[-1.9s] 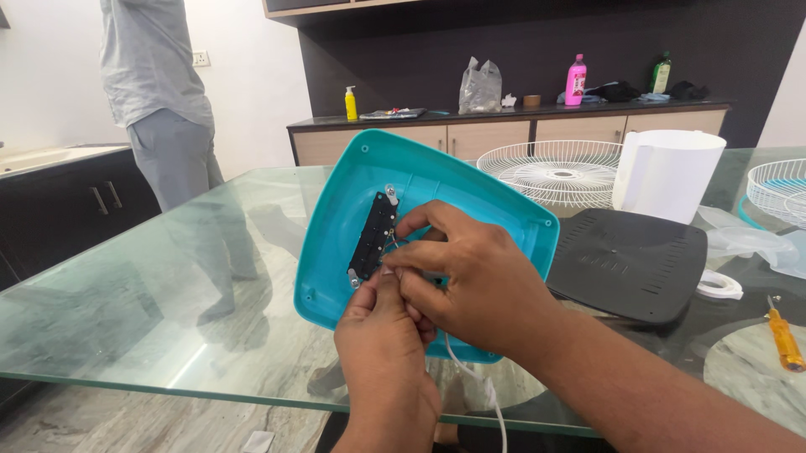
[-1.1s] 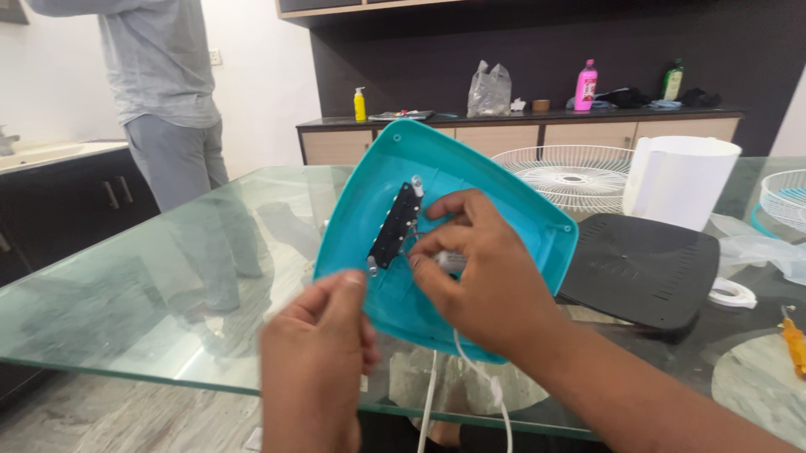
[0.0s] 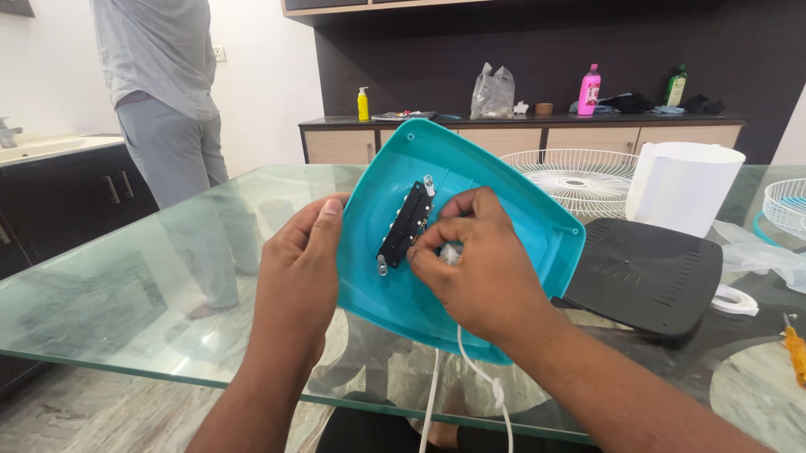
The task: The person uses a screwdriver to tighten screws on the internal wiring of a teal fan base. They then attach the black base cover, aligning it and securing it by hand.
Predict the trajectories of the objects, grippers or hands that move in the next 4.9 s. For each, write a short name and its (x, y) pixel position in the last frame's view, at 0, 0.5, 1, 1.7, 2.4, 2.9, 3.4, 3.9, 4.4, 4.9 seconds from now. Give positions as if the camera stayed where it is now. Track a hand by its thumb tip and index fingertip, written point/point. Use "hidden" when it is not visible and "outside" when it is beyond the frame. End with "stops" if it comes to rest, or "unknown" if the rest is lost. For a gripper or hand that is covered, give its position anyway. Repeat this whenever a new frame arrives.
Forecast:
teal fan base: (453, 239) (459, 235) (459, 235) (463, 236) (469, 235) (476, 232) (477, 233) (481, 231) (480, 232) (462, 244)
left hand: (331, 205)/(355, 202) (357, 215)/(361, 195) (356, 213)/(358, 195) (363, 211)/(366, 191) (366, 210)/(368, 191) (377, 208)/(379, 189) (376, 208)/(378, 189) (382, 206)/(379, 184) (380, 211)/(382, 191) (358, 237)/(372, 242)
right hand: (413, 257)/(420, 253) (420, 262)/(429, 255) (421, 259)/(422, 258) (426, 260)/(435, 255) (435, 243)/(430, 251) (439, 248)/(446, 245) (450, 257)/(451, 243) (445, 248)/(444, 242) (440, 259)/(448, 246) (539, 244)/(583, 204)

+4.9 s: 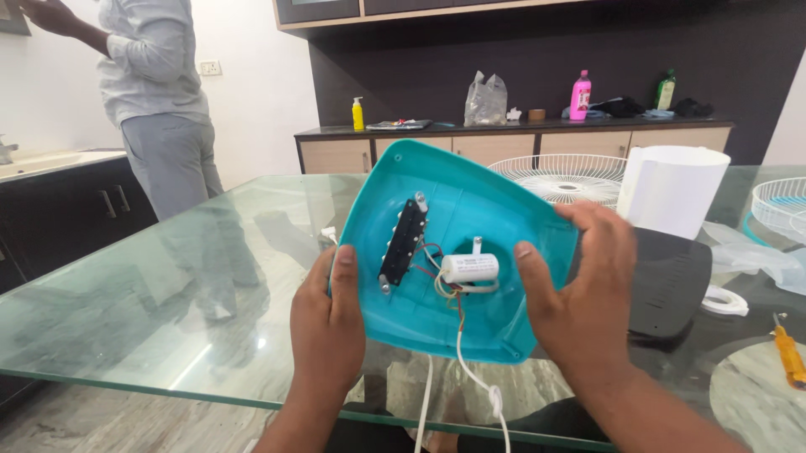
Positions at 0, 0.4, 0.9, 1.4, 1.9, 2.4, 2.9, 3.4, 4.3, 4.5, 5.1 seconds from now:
teal fan base: (447, 252) (438, 239) (439, 229) (445, 217) (444, 210) (437, 205) (446, 192) (437, 217) (433, 222) stops
black base cover: (652, 279) (652, 279) (652, 279) (652, 279) (652, 279) (652, 279) (652, 279) (652, 279) (626, 269) (621, 268) (640, 226)
left hand: (344, 248)/(360, 252) (340, 259)/(367, 270) (386, 263)/(384, 245) (444, 274)/(379, 219) (424, 244)/(371, 208) (393, 226)/(364, 192) (407, 212)/(384, 184) (397, 237)/(379, 213) (383, 240)/(371, 217) stops
right hand: (523, 248)/(564, 208) (524, 256)/(550, 204) (545, 243)/(545, 242) (543, 246)/(551, 247) (460, 329)/(462, 310) (491, 306)/(497, 305) (508, 295)/(511, 302) (505, 316)/(511, 276) (655, 296)/(732, 270) (665, 290)/(712, 275) (722, 259)/(753, 226)

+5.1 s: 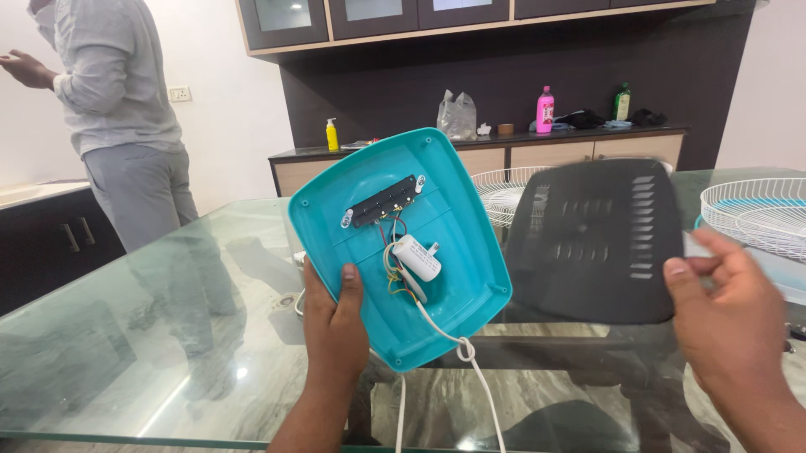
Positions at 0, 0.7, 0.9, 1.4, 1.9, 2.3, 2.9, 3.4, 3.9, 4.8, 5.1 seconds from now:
teal fan base: (399, 248) (395, 244) (387, 241) (359, 225) (348, 202) (368, 208) (357, 224) (361, 222) (370, 214) (450, 339) (449, 355)
black base cover: (592, 242) (608, 203) (524, 208) (484, 218) (456, 254) (493, 289) (489, 236) (481, 248) (488, 188) (458, 206) (450, 212)
left hand: (347, 262)/(336, 239) (344, 261)/(325, 234) (349, 263)/(333, 242) (350, 267)/(327, 238) (349, 275)/(345, 238) (397, 275)/(368, 260) (400, 271)/(358, 244) (402, 270)/(366, 247) (319, 214)/(333, 211) (379, 164)/(393, 172) (388, 174)/(412, 182)
right hand: (671, 269)/(696, 236) (675, 276)/(654, 246) (621, 271)/(612, 247) (465, 278)/(465, 272) (386, 298)/(384, 310) (398, 308)/(398, 321) (474, 219)/(454, 278) (532, 243)/(571, 197) (541, 205)/(548, 205) (506, 223)/(522, 202) (496, 239)/(516, 217)

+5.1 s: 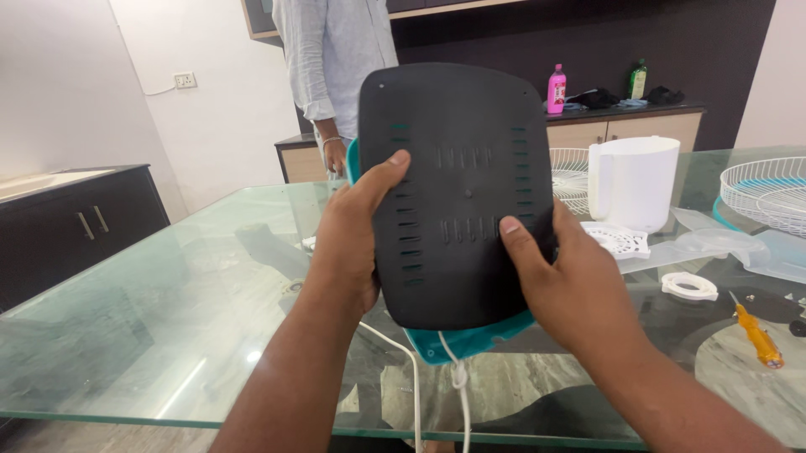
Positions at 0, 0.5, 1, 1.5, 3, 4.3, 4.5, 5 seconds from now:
teal fan base: (460, 340) (468, 300) (458, 308) (454, 333) (457, 122) (388, 234) (383, 243) (389, 272)
black base cover: (461, 195) (425, 168) (417, 174) (443, 192) (445, 252) (485, 182) (479, 183) (475, 199)
left hand: (396, 156)/(421, 165) (354, 146)/(377, 152) (341, 151)/(366, 156) (371, 161)/(382, 153) (393, 246)/(359, 164) (427, 119)/(404, 79) (420, 122)/(402, 81) (417, 143)/(389, 112)
right hand: (508, 222)/(528, 200) (474, 321)/(510, 327) (499, 299)/(526, 306) (481, 337)/(505, 239) (490, 309)/(505, 271) (468, 330)/(591, 213) (487, 318)/(587, 206) (480, 324)/(511, 254)

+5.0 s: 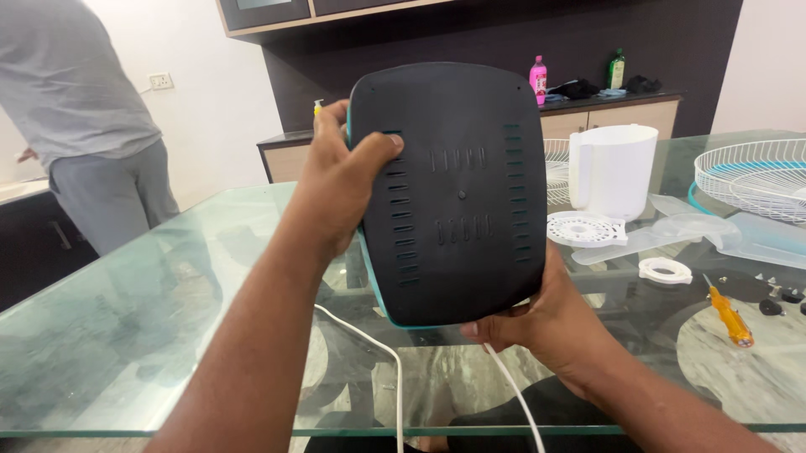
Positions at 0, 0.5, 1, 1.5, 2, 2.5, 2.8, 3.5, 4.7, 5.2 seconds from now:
teal fan base: (370, 271) (441, 335) (436, 262) (432, 190) (392, 185) (404, 188) (406, 195) (423, 206) (421, 227) (425, 230)
black base cover: (455, 195) (449, 202) (427, 205) (407, 166) (386, 160) (405, 170) (405, 181) (427, 197) (423, 228) (429, 229)
left hand: (393, 140)/(366, 109) (411, 181)/(337, 103) (384, 187)/(327, 128) (360, 150)/(330, 120) (335, 150)/(309, 119) (356, 166)/(286, 115) (356, 176)/(263, 103) (373, 190)/(307, 111) (377, 224)/(303, 124) (378, 224)/(321, 132)
right hand: (462, 320)/(493, 249) (467, 333)/(489, 246) (473, 334)/(505, 218) (473, 293)/(533, 227) (483, 236)/(498, 195) (483, 218)/(475, 194) (491, 235)/(474, 200) (513, 214)/(484, 225) (501, 231)/(477, 232) (508, 223)/(483, 238)

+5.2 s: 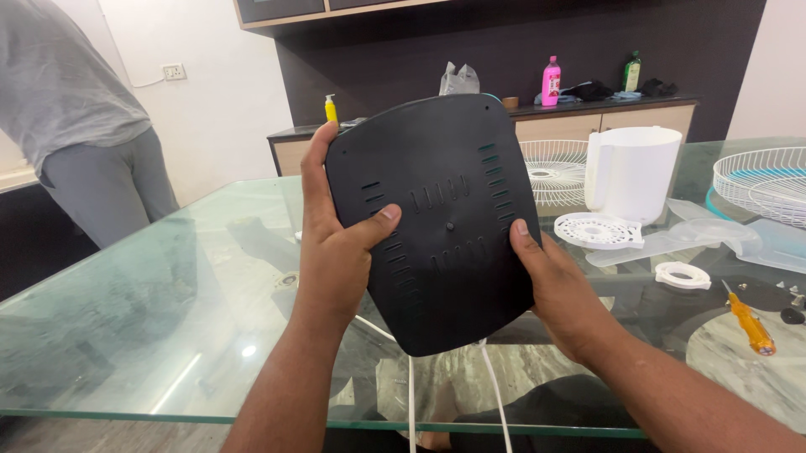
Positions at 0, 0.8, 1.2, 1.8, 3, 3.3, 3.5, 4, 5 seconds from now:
teal fan base: (438, 226) (445, 222) (444, 218) (444, 154) (468, 242) (469, 246) (467, 243) (463, 237) (429, 193)
black base cover: (442, 225) (450, 220) (448, 216) (446, 144) (471, 246) (472, 250) (476, 248) (465, 240) (432, 192)
left hand: (392, 219)/(337, 124) (387, 173)/(339, 119) (380, 164)/(315, 120) (332, 167)/(360, 165) (407, 270)/(412, 293) (375, 156)/(362, 169) (400, 114)/(388, 187) (400, 186)/(395, 220) (379, 201)/(397, 256)
right hand: (522, 220)/(495, 236) (526, 218)/(504, 233) (526, 214)/(508, 234) (531, 137)/(513, 185) (513, 86)/(512, 138) (509, 93)/(525, 157) (527, 104)/(527, 152) (516, 187)/(518, 227) (484, 196)/(513, 217)

